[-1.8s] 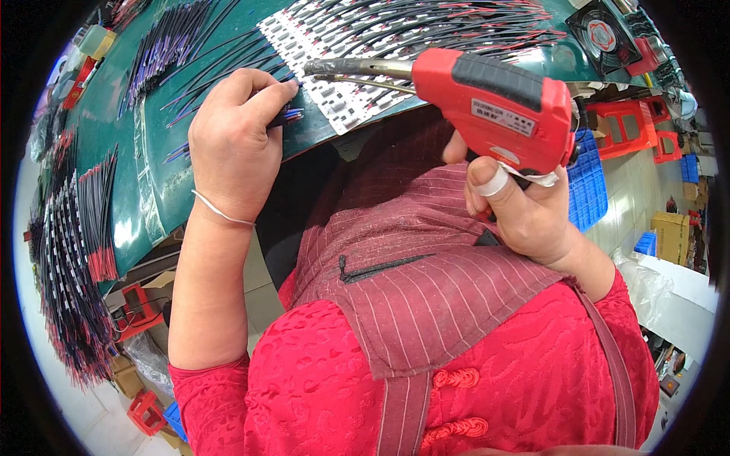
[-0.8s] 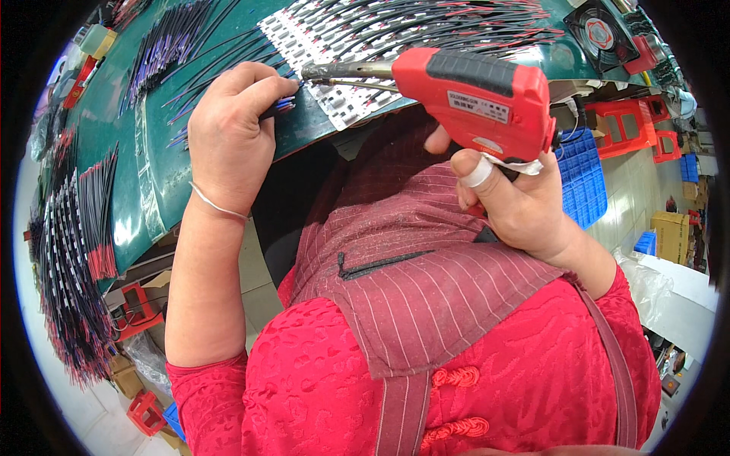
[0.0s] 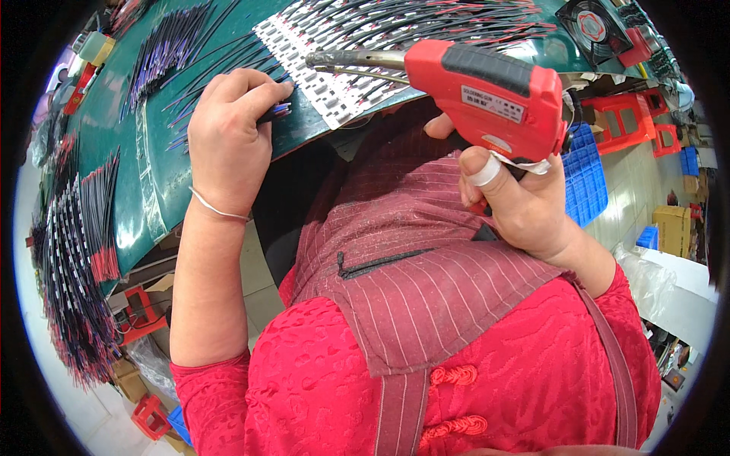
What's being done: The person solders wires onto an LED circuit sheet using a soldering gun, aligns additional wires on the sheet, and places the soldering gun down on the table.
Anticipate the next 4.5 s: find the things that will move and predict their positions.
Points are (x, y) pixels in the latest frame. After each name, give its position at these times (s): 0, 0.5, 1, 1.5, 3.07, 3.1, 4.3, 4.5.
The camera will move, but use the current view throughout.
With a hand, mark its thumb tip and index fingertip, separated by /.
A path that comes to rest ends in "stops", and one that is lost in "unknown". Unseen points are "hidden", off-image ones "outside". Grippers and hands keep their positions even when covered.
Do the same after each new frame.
red soldering gun: (486, 100) (501, 106) (491, 116) (477, 115) (478, 129) (479, 127) (501, 115) (498, 114)
bunch of purple-tipped black wires: (274, 112) (281, 139) (292, 132) (294, 129) (286, 134) (287, 131) (293, 127) (286, 120)
left hand: (257, 106)/(284, 85) (260, 118)/(293, 66) (273, 130)/(295, 96) (273, 128)/(297, 98) (264, 129)/(294, 101) (264, 129)/(294, 101) (267, 121)/(299, 95) (267, 116)/(291, 92)
right hand: (460, 162)/(452, 114) (474, 164)/(467, 122) (470, 175)/(461, 133) (457, 179)/(450, 138) (460, 187)/(454, 145) (460, 187)/(454, 145) (470, 180)/(467, 131) (471, 176)/(466, 132)

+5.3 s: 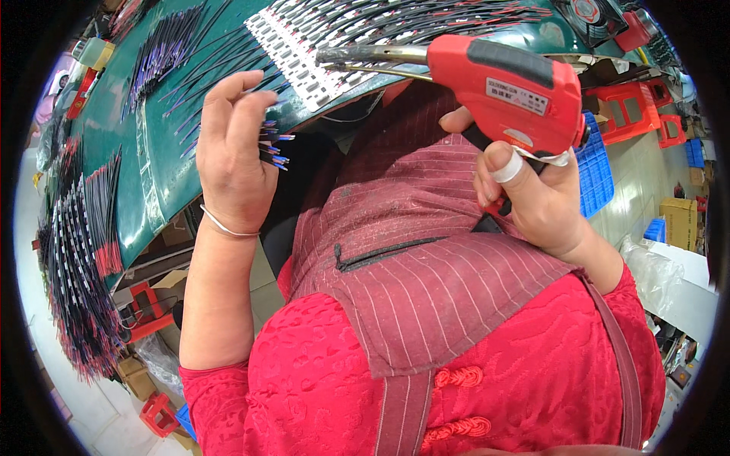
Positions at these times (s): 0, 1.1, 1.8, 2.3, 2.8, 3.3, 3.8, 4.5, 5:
red soldering gun: (508, 93) (470, 104) (468, 107) (464, 111) (462, 108) (479, 107) (471, 111) (469, 111) (484, 107)
bunch of purple-tipped black wires: (271, 144) (292, 131) (294, 131) (290, 128) stops
left hand: (243, 115)/(264, 79) (266, 126)/(290, 96) (265, 128)/(292, 95) (265, 125)/(290, 95) (265, 122)/(288, 95) (264, 123)/(289, 94) (260, 127)/(286, 95) (265, 124)/(289, 96) (266, 123)/(290, 96)
right hand: (486, 148)/(467, 116) (454, 172)/(445, 132) (448, 173)/(441, 130) (448, 177)/(442, 131) (447, 173)/(439, 132) (458, 173)/(451, 127) (455, 174)/(448, 133) (452, 179)/(447, 142) (464, 171)/(453, 125)

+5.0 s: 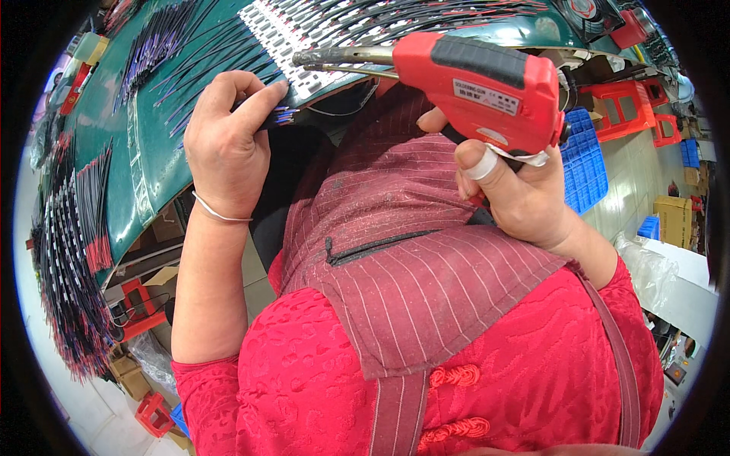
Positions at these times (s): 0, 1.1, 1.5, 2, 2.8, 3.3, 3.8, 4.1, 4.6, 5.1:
red soldering gun: (479, 91) (504, 104) (493, 109) (485, 108) (488, 111) (491, 115) (483, 117) (481, 120) (476, 124) (489, 121)
bunch of purple-tipped black wires: (277, 116) (273, 135) (291, 136) stops
left hand: (257, 111)/(281, 83) (245, 129)/(277, 85) (267, 131)/(292, 97) stops
right hand: (458, 156)/(446, 109) (489, 161)/(468, 130) (479, 170)/(461, 135) (462, 174)/(454, 135) (465, 180)/(455, 129) (466, 182)/(458, 135) (463, 183)/(454, 142) (463, 185)/(455, 136) (455, 190)/(457, 150) (466, 186)/(459, 140)

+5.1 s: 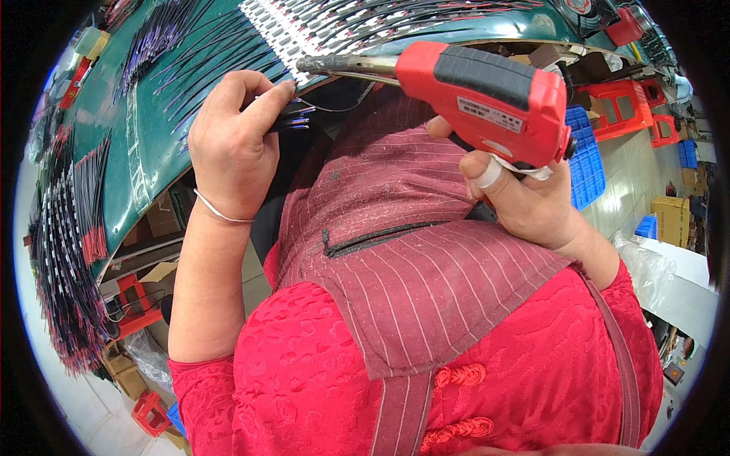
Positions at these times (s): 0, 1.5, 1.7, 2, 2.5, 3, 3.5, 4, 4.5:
red soldering gun: (484, 101) hidden hidden (658, 54) (637, 50) outside outside outside outside
bunch of purple-tipped black wires: (287, 117) (113, 145) (124, 89) (182, 2) hidden hidden hidden hidden hidden
left hand: (261, 116)/(289, 85) (134, 145)/(124, 146) (140, 101)/(133, 103) (192, 18)/(179, 14) outside (270, 35)/outside (254, 38)/outside (254, 15)/outside (260, 11)/(258, 2)

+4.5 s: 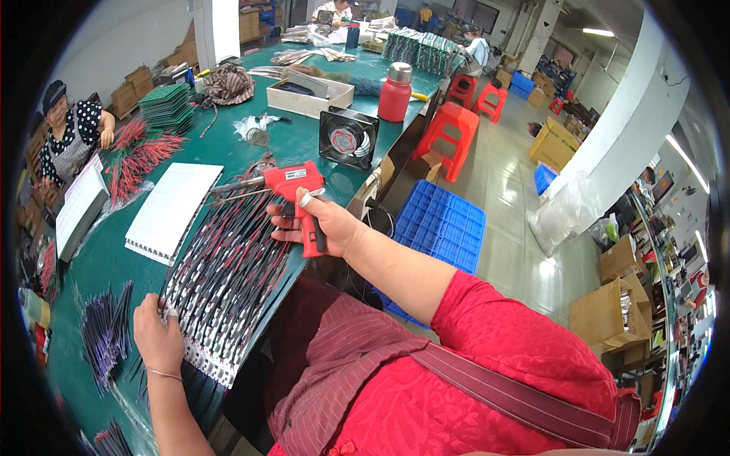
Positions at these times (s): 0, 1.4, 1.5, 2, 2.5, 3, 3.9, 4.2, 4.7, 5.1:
pair of red-tipped black wires: hidden (199, 311) (198, 313) (203, 323) (202, 327) (165, 363) (169, 420) stops
left hand: (166, 315)/(161, 310) (186, 322)/(182, 307) (185, 322)/(181, 305) (198, 332)/(190, 312) (197, 335)/(192, 320) (177, 356)/(173, 353) (132, 411)/(129, 399) (204, 347)/(173, 315) (208, 357)/(171, 329) (243, 354)/(203, 319)

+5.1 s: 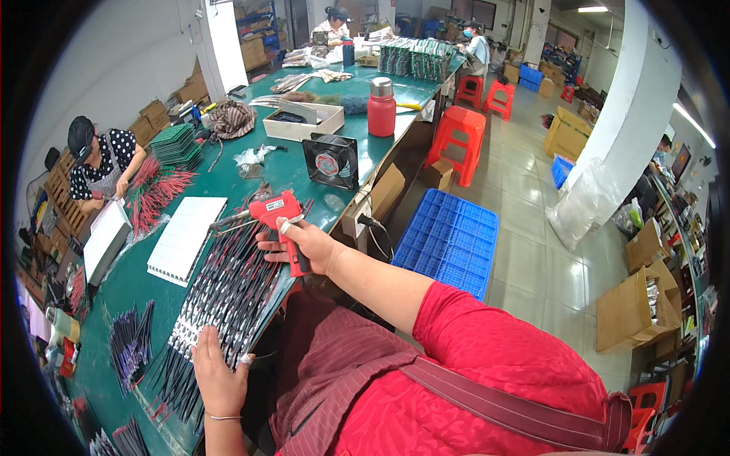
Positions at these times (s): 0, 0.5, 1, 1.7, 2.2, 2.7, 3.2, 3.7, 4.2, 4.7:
pair of red-tipped black wires: hidden hidden hidden (259, 342) (259, 347) (212, 382) (204, 428) (198, 434) stops
left hand: (246, 362)/(211, 332) (245, 362)/(220, 342) (242, 362)/(227, 345) (238, 365)/(234, 353) (240, 365)/(234, 361) (227, 375)/(224, 377) (220, 412)/(220, 405) (190, 445)/(192, 437) (265, 395)/(221, 354) (262, 401)/(223, 359)

